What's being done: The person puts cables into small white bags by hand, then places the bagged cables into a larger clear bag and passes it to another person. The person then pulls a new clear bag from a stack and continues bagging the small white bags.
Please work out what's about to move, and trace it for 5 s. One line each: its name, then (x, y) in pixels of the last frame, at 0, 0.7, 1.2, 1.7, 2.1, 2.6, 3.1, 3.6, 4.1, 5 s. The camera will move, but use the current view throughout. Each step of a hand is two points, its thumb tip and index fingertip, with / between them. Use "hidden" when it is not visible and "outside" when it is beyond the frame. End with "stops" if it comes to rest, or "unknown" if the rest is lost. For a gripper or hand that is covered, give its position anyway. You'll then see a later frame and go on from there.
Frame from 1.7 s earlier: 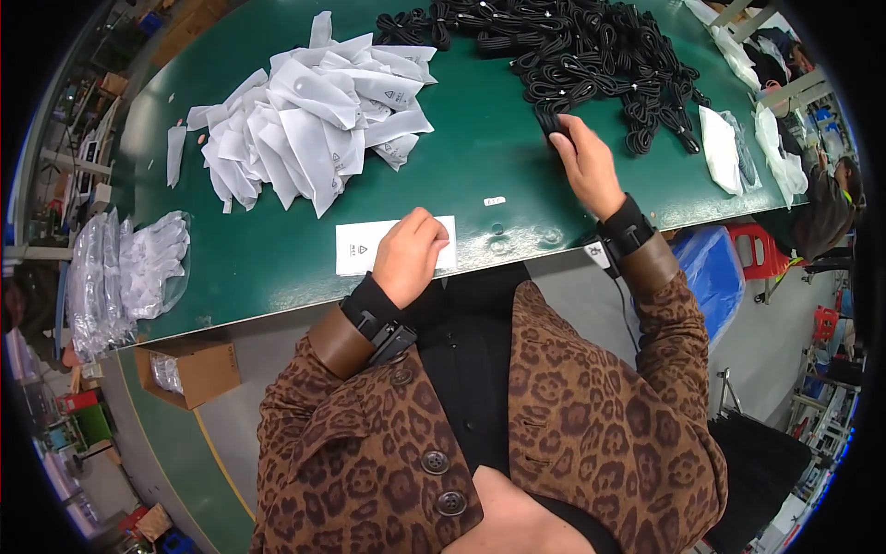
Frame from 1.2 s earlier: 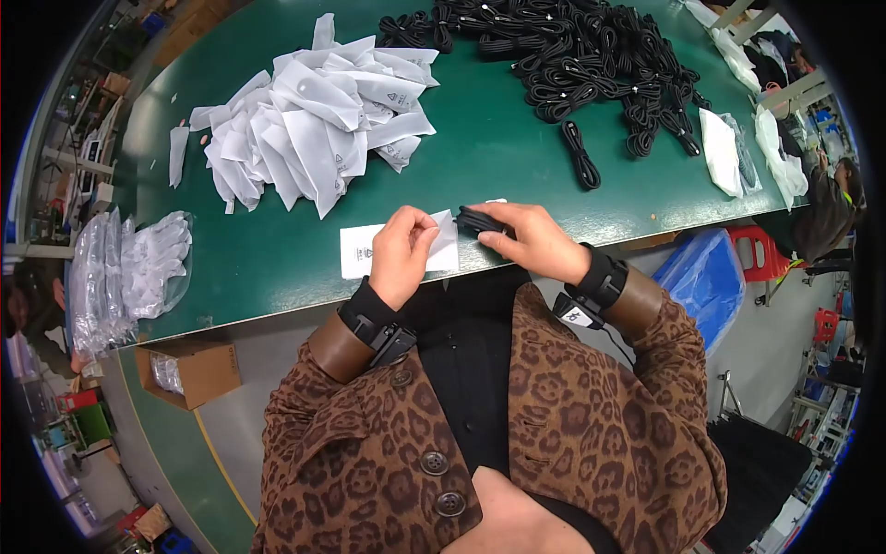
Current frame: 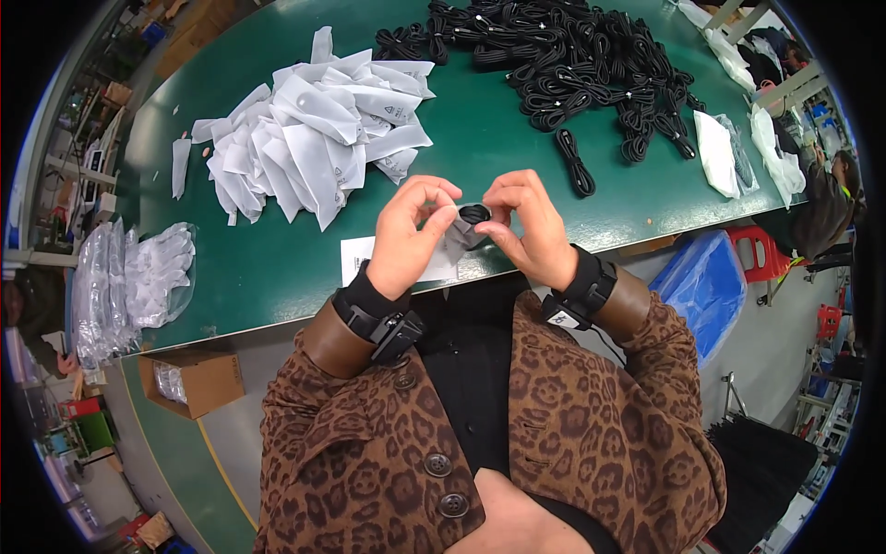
small white bag: (461, 235) (315, 111) (315, 111) (315, 111) (315, 111) hidden hidden hidden hidden hidden
coiled black cable: (574, 162) (541, 171) (478, 249) (475, 238) (457, 191) hidden hidden hidden hidden hidden
small white bag: (381, 260) (392, 259) (403, 256) (411, 237) (445, 202) (344, 111) (345, 101) stops
coiled black cable: hidden hidden hidden hidden hidden (579, 108) (539, 170) (479, 241) (488, 244) (449, 198)
small white bag: hidden hidden hidden hidden (408, 258) (408, 258) (399, 257) (404, 259) (398, 249) (439, 220)
left hand: (452, 213)/(450, 206) (435, 250)/(435, 239) (435, 248)/(430, 245) (450, 233)/(446, 228) (443, 185)/(441, 188) (283, 116)/(291, 113) (434, 247)/(432, 234) (435, 244)/(429, 241) (448, 244)/(447, 238) (438, 172)/(452, 172)
right hand: (475, 232)/(489, 205) (550, 184)/(550, 159) (498, 255)/(483, 234) (477, 235)/(483, 220) (477, 216)/(471, 200) (555, 125)/(562, 109) (547, 181)/(552, 161) (510, 255)/(496, 237) (490, 253)/(479, 229) (462, 205)/(461, 190)

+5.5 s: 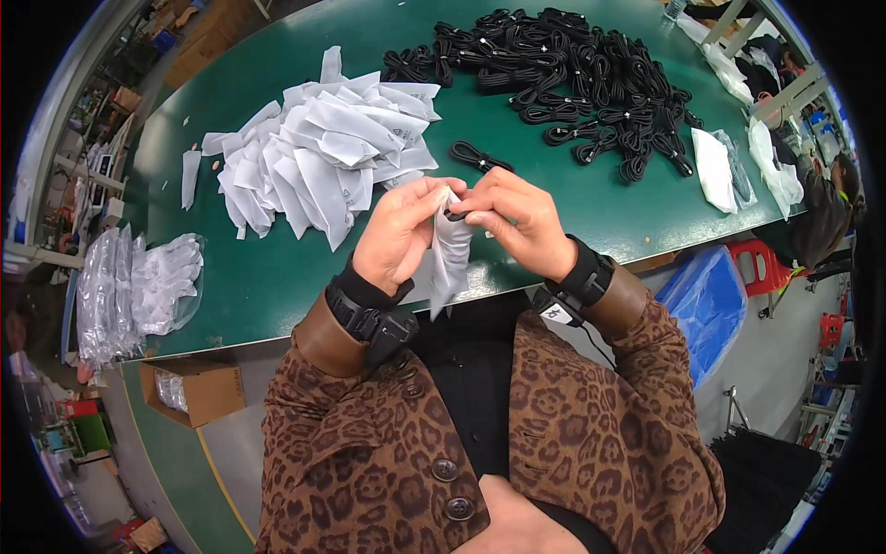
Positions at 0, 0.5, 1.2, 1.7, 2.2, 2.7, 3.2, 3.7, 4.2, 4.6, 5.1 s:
small white bag: (448, 253) (448, 248) (333, 168) (410, 161) stops
coiled black cable: (480, 159) (480, 159) (480, 159) (493, 203) (495, 264) (502, 273) (494, 242) hidden hidden hidden hidden
small white bag: hidden hidden (408, 280) (404, 279) (407, 269) (420, 259) (457, 245) (349, 111) (349, 111) hidden hidden
stack of small white bags: (713, 170) (713, 170) (713, 170) (713, 170) (713, 170) (713, 170) (713, 170) (716, 166) (702, 170) (672, 160) (466, 237)
thin translucent plastic wrapper: (713, 170) (713, 170) (713, 170) (713, 170) (713, 170) (713, 170) (713, 170) (716, 167) (703, 170) (676, 160) (461, 233)
left hand: (436, 185)/(456, 184) (419, 180)/(444, 178) (295, 146)/(294, 136) (451, 270)/(444, 264) (443, 261)/(436, 258) (457, 271)/(456, 268) (457, 229)/(451, 226) (299, 153)/(292, 135) (414, 230)/(416, 217) (487, 242)/(496, 236) (419, 207)/(458, 200)
right hand: (471, 223)/(459, 208) (463, 224)/(447, 211) (495, 153)/(498, 138) (520, 219)/(514, 203) (528, 275)/(518, 257) (518, 257)/(506, 269) (496, 257)/(480, 230) (692, 166)/(707, 162) (708, 177)/(716, 179) (692, 151)/(689, 141) (505, 236)/(494, 223)

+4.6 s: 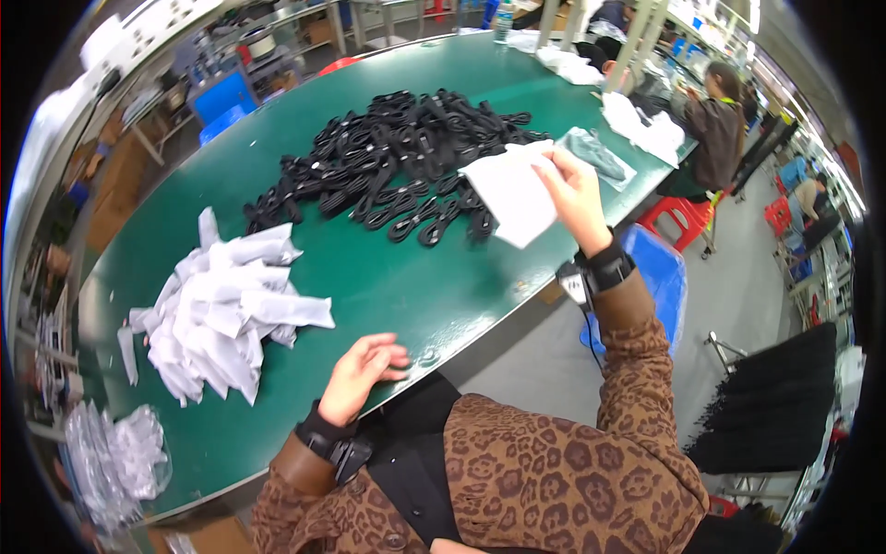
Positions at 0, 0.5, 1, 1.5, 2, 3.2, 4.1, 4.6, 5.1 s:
stack of small white bags: (512, 193) (343, 361) (383, 317) (337, 355) (321, 359) (320, 384) (301, 395) stops
thin translucent plastic wrapper: (512, 193) (339, 355) (336, 353) (306, 373) (377, 347) (554, 178) stops
coiled black cable: hidden hidden hidden hidden hidden (498, 208) (375, 358) (398, 359) (357, 351)
small white bag: hidden hidden hidden hidden hidden hidden (330, 382) (316, 373) (296, 372)
left hand: (380, 348)/(391, 337) (310, 338)/(345, 318) (294, 334)/(326, 325) (325, 358)/(319, 335) (306, 358)/(310, 340) (306, 386)/(294, 375) (344, 370)/(338, 370) (350, 378)/(346, 373) (327, 361)/(323, 359)
right hand: (536, 170)/(531, 162) (392, 336)/(380, 328) (403, 305)/(396, 291) (374, 310)/(363, 288) (399, 330)/(386, 313) (495, 224)/(504, 207) (398, 365)/(378, 345) (390, 355)/(386, 363) (365, 343)/(348, 338)

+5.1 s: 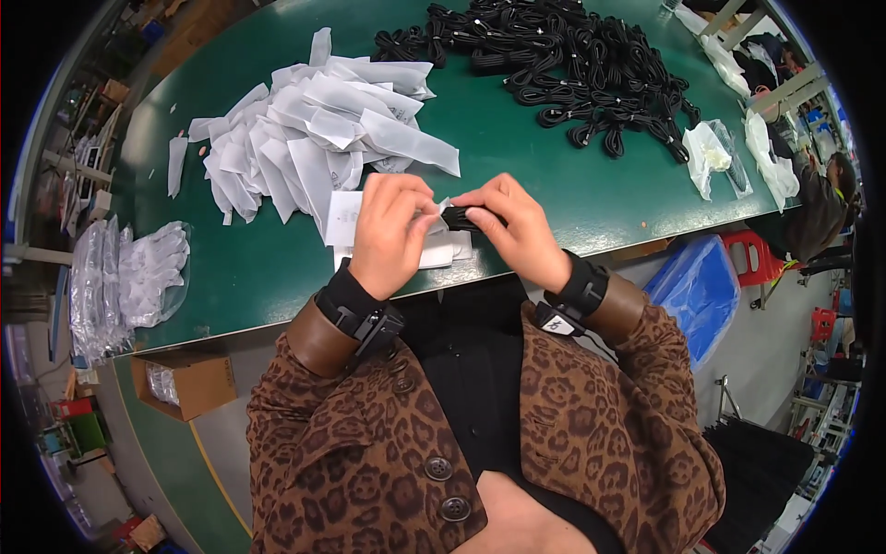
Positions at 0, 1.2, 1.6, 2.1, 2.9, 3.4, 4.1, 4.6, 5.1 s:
small white bag: (381, 217) (345, 101) (345, 101) (345, 101) hidden hidden hidden hidden hidden
coiled black cable: (586, 132) (563, 159) (484, 228) (493, 246) hidden hidden hidden hidden hidden
small white bag: hidden (398, 243) (401, 241) (401, 246) (322, 106) (354, 103) stops
coiled black cable: (563, 115) (563, 115) (563, 115) (563, 115) (554, 114) (521, 173) (489, 246) hidden hidden
small white bag: hidden hidden hidden hidden (396, 246) (393, 246) (398, 252) (411, 186) (312, 155)
left hand: (427, 215)/(427, 212) (436, 241)/(434, 234) (424, 231)/(420, 229) (442, 247)/(443, 242) (282, 101)/(278, 90) (434, 246)/(429, 239) (438, 243)/(437, 240) (372, 156)/(376, 151) (435, 249)/(430, 232)
right hand: (473, 212)/(458, 200) (577, 167)/(587, 161) (522, 234)/(525, 224) (513, 225)/(510, 233) (565, 116)/(554, 93) (527, 172)/(517, 159) (481, 244)/(471, 227) (494, 184)/(490, 155) (601, 155)/(609, 143)

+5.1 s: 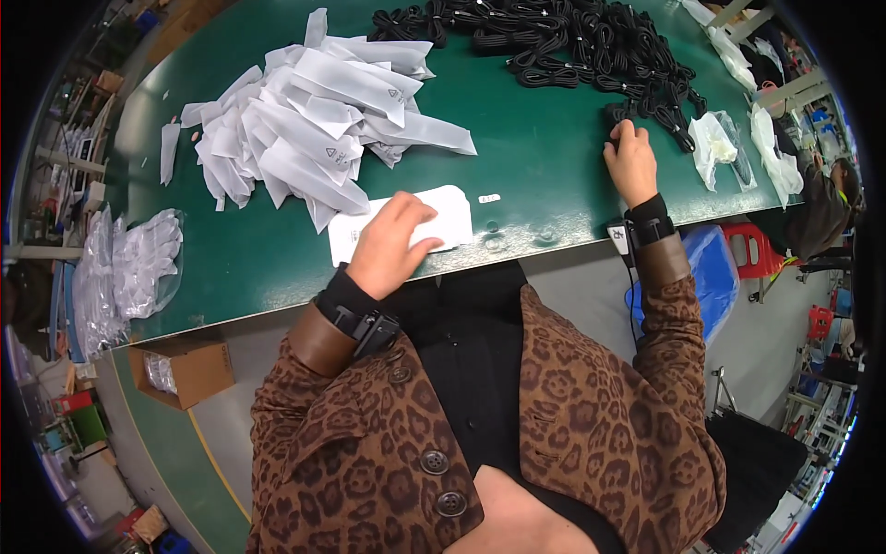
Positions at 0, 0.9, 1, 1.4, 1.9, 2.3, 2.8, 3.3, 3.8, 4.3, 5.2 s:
stack of small white bags: (401, 226) (401, 226) (401, 226) (401, 226) (401, 226) (419, 225) (429, 230) (450, 231) (523, 195) (543, 181) (470, 178)
coiled black cable: (617, 125) (477, 214) (474, 218) (485, 229) hidden hidden hidden hidden hidden hidden hidden
small white bag: (393, 230) (396, 227) (396, 227) (397, 233) (354, 108) (322, 100) (322, 100) (322, 100) (322, 100) (322, 100) hidden
left hand: (434, 233)/(428, 215) (429, 215)/(424, 212) (430, 215)/(425, 213) (448, 223)/(446, 217) (310, 86)/(318, 80) (406, 208)/(401, 165) (418, 228)/(422, 213) (429, 229)/(433, 202) (504, 204)/(501, 165) (518, 207)/(514, 178) (226, 286)/(220, 269)
right hand: (605, 141)/(613, 130) (519, 230)/(504, 221) (515, 231)/(501, 220) (500, 230)/(491, 211) (463, 163)/(463, 138) (429, 215)/(436, 184) (455, 222)/(451, 195) (480, 235)/(477, 213) (550, 190)/(554, 142) (581, 144)/(575, 125) (305, 157)/(288, 159)

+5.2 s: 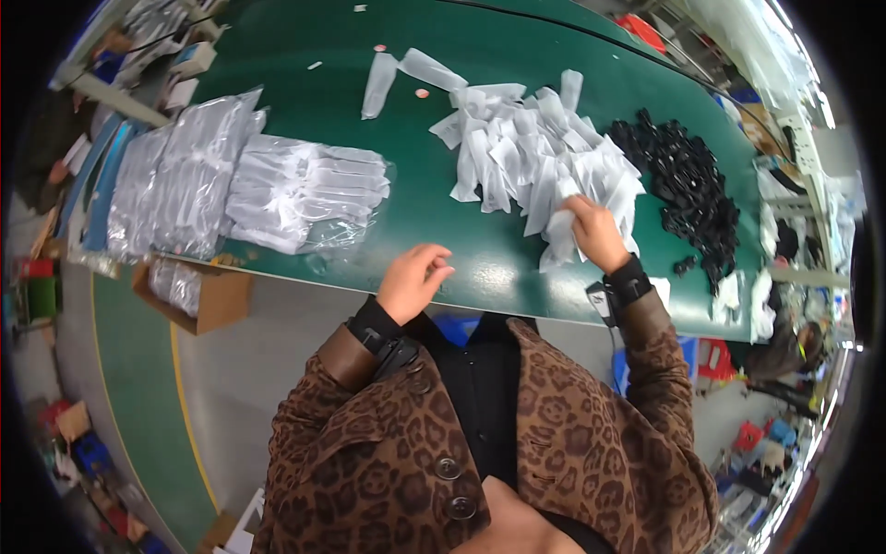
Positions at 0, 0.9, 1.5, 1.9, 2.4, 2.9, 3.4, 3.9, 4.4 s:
cable in a small white bag: (562, 222) (436, 238) (438, 265) (428, 269) (427, 282) (436, 277) (439, 269) (437, 276) (441, 277)
cable in a small white bag: hidden hidden (475, 117) (467, 128) (431, 244) (442, 264) (444, 255) (441, 260) (447, 263)
cable in a small white bag: hidden hidden hidden (464, 150) (464, 150) (473, 153) (458, 185) (460, 192) (451, 211)
left hand: (451, 273)/(450, 256) (427, 255)/(430, 228) (430, 277)/(441, 258) (418, 283)/(429, 264) (418, 284)/(421, 276) (424, 285)/(437, 267) (426, 275)/(444, 253) (428, 273)/(436, 268) (429, 274)/(444, 260)
right hand: (576, 222)/(563, 213) (458, 181)/(483, 165) (448, 125)/(468, 121) (485, 125)/(487, 125) (447, 226)/(458, 213) (473, 198)/(490, 191) (463, 228)/(471, 216) (457, 266)/(464, 253) (457, 252)/(467, 238)

